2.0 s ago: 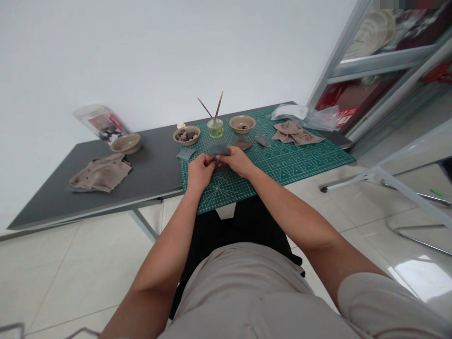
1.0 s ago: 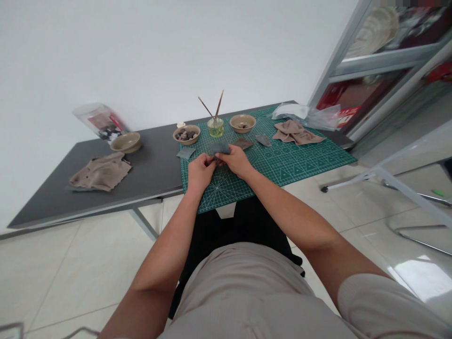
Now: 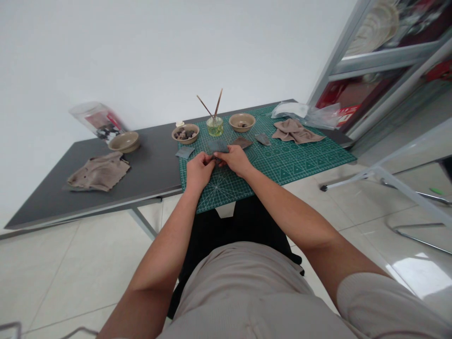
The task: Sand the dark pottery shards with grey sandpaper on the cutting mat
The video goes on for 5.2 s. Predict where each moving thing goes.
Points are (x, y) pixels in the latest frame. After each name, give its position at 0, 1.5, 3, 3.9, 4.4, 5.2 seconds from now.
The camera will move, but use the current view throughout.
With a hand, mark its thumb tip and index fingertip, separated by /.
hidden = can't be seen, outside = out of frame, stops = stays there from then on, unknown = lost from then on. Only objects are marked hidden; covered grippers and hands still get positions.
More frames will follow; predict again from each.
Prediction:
left hand: (213, 161)/(211, 165) (209, 156)/(210, 155) (207, 163)/(209, 162) (209, 162)/(208, 162) (208, 163)/(207, 163) (210, 160)/(210, 160)

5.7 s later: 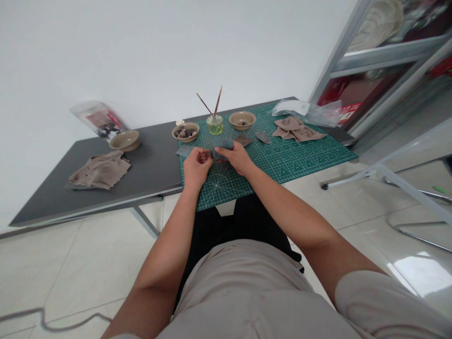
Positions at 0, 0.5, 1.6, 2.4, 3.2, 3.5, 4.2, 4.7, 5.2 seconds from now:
grey sandpaper piece: (223, 146) (219, 151) (225, 144) (218, 150) (219, 149) (218, 148) (215, 151) (217, 151) (218, 146)
left hand: (211, 157)/(210, 154) (210, 160)/(212, 159) (209, 154)/(207, 147) (211, 159)/(213, 160) (212, 160)/(211, 161) (213, 161)/(209, 159) (210, 162)/(208, 164) (211, 163)/(210, 164) (216, 159)/(211, 160)
right hand: (213, 148)/(217, 149) (210, 154)/(215, 154) (216, 147)/(219, 147) (211, 155)/(214, 152) (212, 155)/(215, 153) (213, 156)/(214, 151) (208, 157)/(211, 155) (211, 157)/(214, 154) (214, 153)/(215, 151)

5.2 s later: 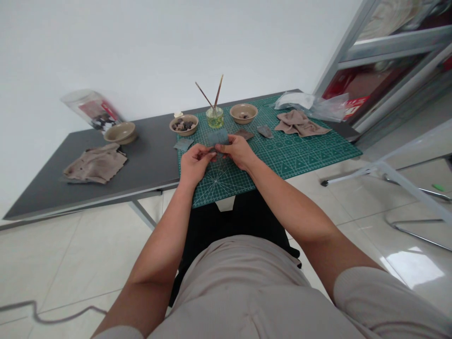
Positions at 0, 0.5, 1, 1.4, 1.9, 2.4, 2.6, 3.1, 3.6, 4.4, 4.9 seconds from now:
left hand: (215, 154)/(210, 154) (210, 158)/(210, 162) (214, 155)/(212, 156) (214, 156)/(211, 157) (210, 153)/(206, 152) (213, 153)/(213, 151) (211, 153)/(211, 149) (208, 149)/(204, 146) (211, 154)/(210, 151) (210, 156)/(210, 155) (211, 156)/(210, 156)

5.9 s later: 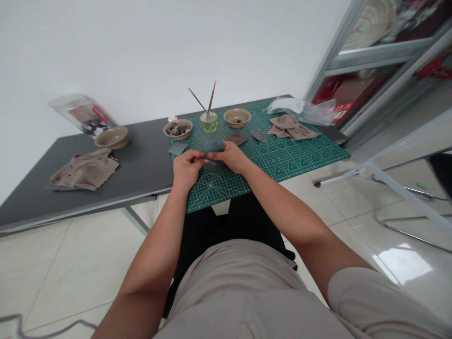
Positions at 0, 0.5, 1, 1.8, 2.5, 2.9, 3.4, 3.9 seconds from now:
grey sandpaper piece: (214, 150) (223, 142) (207, 161) (210, 159) stops
small dark pottery shard: (203, 157) (197, 153) (184, 151) (195, 159) hidden hidden hidden hidden
left hand: (206, 160)/(205, 158) (202, 155)/(197, 153) (191, 151)/(188, 152) (202, 160)/(202, 158) (209, 164)/(212, 158) stops
right hand: (206, 156)/(208, 154) (218, 143)/(211, 138) (205, 168)/(204, 158) (215, 149)/(213, 146) (219, 154)/(214, 151) (213, 161)/(211, 161) stops

